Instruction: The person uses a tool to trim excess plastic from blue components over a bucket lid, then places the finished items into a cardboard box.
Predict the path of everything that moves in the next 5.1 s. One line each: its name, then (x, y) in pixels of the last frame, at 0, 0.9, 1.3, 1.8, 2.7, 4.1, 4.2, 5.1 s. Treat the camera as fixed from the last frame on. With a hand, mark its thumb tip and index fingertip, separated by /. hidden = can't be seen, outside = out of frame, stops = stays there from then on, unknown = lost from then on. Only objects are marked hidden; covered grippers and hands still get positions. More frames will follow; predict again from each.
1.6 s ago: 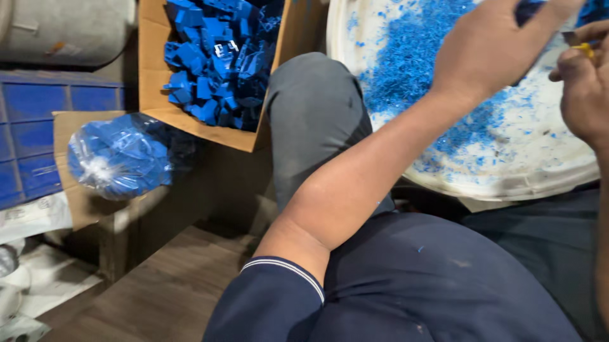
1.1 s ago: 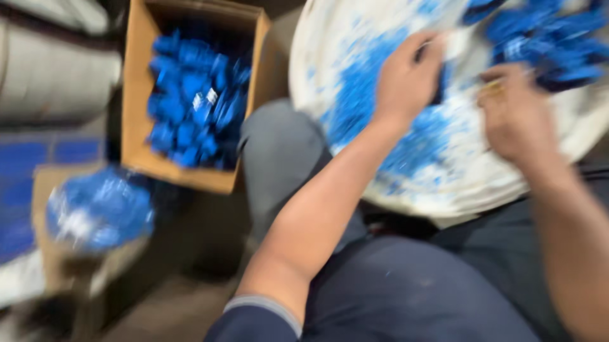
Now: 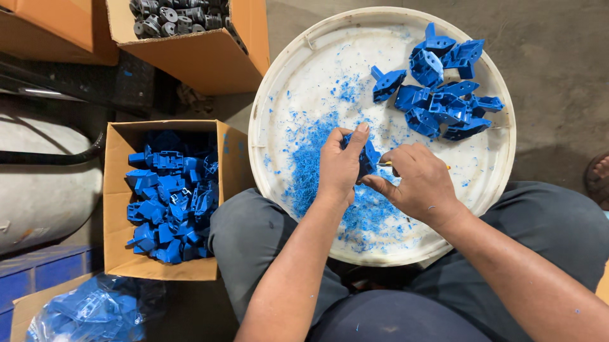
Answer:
blue plastic component: (366, 158) (358, 164) (353, 171) (347, 180) (342, 175) (340, 175) (342, 176) (339, 191)
yellow-handled trimming knife: (387, 163) (377, 170) (371, 177) (363, 187) (363, 184) (363, 183) (365, 186) (357, 196)
left hand: (364, 127)/(362, 136) (355, 133)/(353, 144) (349, 140)/(348, 149) (348, 150)/(343, 161) (331, 151)/(330, 158) (326, 150)/(329, 153) (331, 156)/(331, 157) (318, 156)/(333, 157)
right hand: (363, 183)/(385, 165) (354, 189)/(376, 170) (349, 195)/(370, 176) (340, 206)/(363, 188) (339, 195)/(361, 192) (345, 198)/(360, 177) (340, 200)/(359, 178) (338, 213)/(365, 205)

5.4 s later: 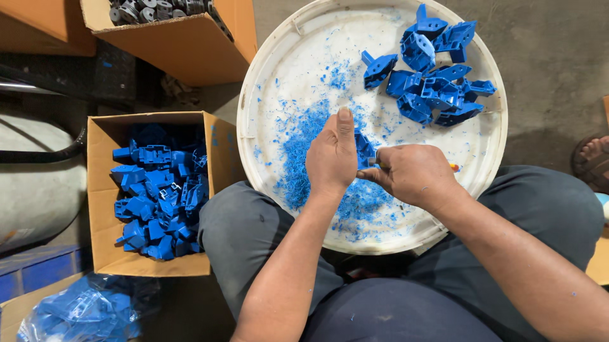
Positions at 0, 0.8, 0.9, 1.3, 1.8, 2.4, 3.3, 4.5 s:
blue plastic component: (364, 151) (363, 154) (366, 155) (362, 161) (365, 165) (366, 164) (369, 165) (396, 130)
yellow-handled trimming knife: (377, 161) (388, 147) (388, 148) (381, 153) (382, 156) (384, 156) (384, 161) (430, 127)
left hand: (344, 112)/(353, 128) (350, 125)/(344, 122) (359, 126)/(355, 125) (358, 132)/(356, 132) (362, 136)/(358, 138) stops
right hand: (359, 177)/(387, 173) (374, 154)/(379, 158) (372, 155)/(378, 157) (356, 190)/(377, 158) (357, 195)/(384, 164) (359, 194)/(385, 162) (359, 192)/(389, 170) (414, 131)/(414, 131)

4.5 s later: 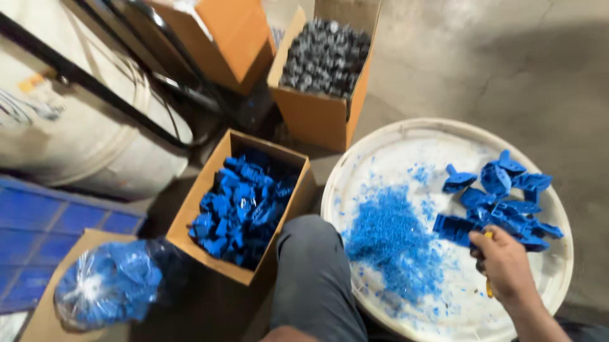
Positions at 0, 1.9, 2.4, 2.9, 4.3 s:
blue plastic component: (455, 230) (444, 236) (444, 238) (450, 271) (427, 294)
yellow-handled trimming knife: (488, 239) (469, 237) (469, 240) (483, 278) (444, 308)
right hand: (472, 237)/(471, 237) (459, 241)/(465, 249) (458, 244)/(465, 252) (468, 279)/(469, 287) (423, 316)/(446, 319)

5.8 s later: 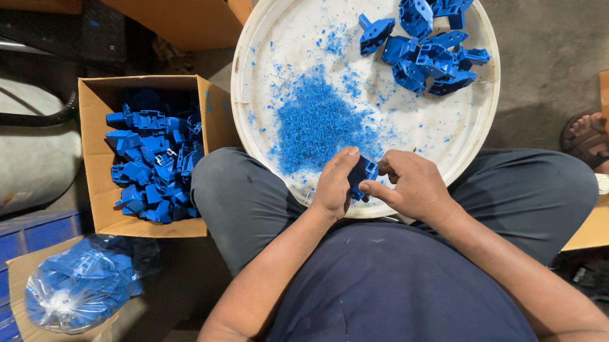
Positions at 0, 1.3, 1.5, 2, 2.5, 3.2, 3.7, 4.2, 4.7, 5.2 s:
blue plastic component: (363, 177) (365, 177) (365, 175) (365, 177) (367, 173) (359, 163) (364, 168) (364, 167) (357, 172) (358, 174)
left hand: (354, 150)/(359, 158) (359, 151)/(363, 162) (359, 151)/(362, 162) (361, 151)/(361, 166) (360, 150)/(358, 166) (342, 145)/(349, 162) (351, 148)/(354, 163) (349, 148)/(354, 162) (346, 168)/(346, 163) (351, 176)/(351, 167)
right hand: (361, 189)/(385, 173) (363, 187)/(389, 176) (364, 186)/(390, 174) (363, 187)/(388, 177) (368, 183)/(387, 185) (359, 182)/(379, 163) (360, 184)/(379, 169) (360, 187)/(380, 184) (357, 190)/(374, 179) (356, 192)/(382, 190)

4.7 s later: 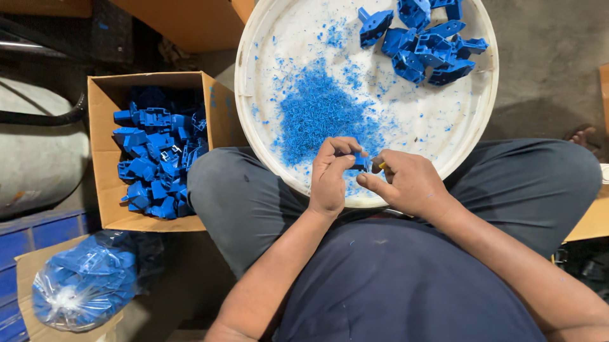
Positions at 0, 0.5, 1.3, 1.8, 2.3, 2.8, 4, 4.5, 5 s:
yellow-handled trimming knife: (383, 165) (382, 171) (387, 162) (377, 163) (375, 167) (374, 166) (370, 162) stops
left hand: (350, 160)/(349, 154) (355, 168)/(355, 159) (348, 141)/(357, 150) (356, 144)/(358, 158) (358, 144)/(360, 158) (358, 142)/(358, 156) (351, 134)/(353, 148) stops
right hand: (361, 181)/(378, 171) (360, 183)/(386, 182) (359, 191)/(378, 160) (357, 200)/(377, 167) (355, 199)/(377, 173) (354, 193)/(378, 174) (351, 183)/(373, 166) (353, 191)/(374, 164) (350, 187)/(377, 169)

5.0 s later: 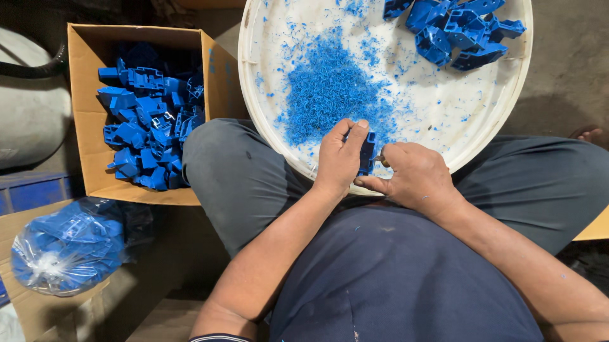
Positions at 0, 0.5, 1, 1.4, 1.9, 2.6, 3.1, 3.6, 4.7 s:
blue plastic component: (366, 154) (364, 150) (358, 144) (359, 145) (359, 143) (361, 149) (362, 153) (361, 152) (365, 161)
left hand: (363, 125)/(365, 140) (355, 120)/(358, 137) (339, 126)/(343, 122) (341, 127)/(347, 124) (337, 122)/(346, 122) (357, 122)/(355, 130) (363, 125)/(357, 139) (363, 123)/(356, 137) (374, 130)/(367, 139)
right hand: (360, 183)/(390, 166) (360, 179)/(391, 176) (360, 166)/(386, 165) (363, 163)/(385, 168) (364, 166)/(384, 168) (362, 170)/(384, 154) (363, 174)/(383, 155) (364, 176)/(383, 156) (365, 183)/(388, 166)

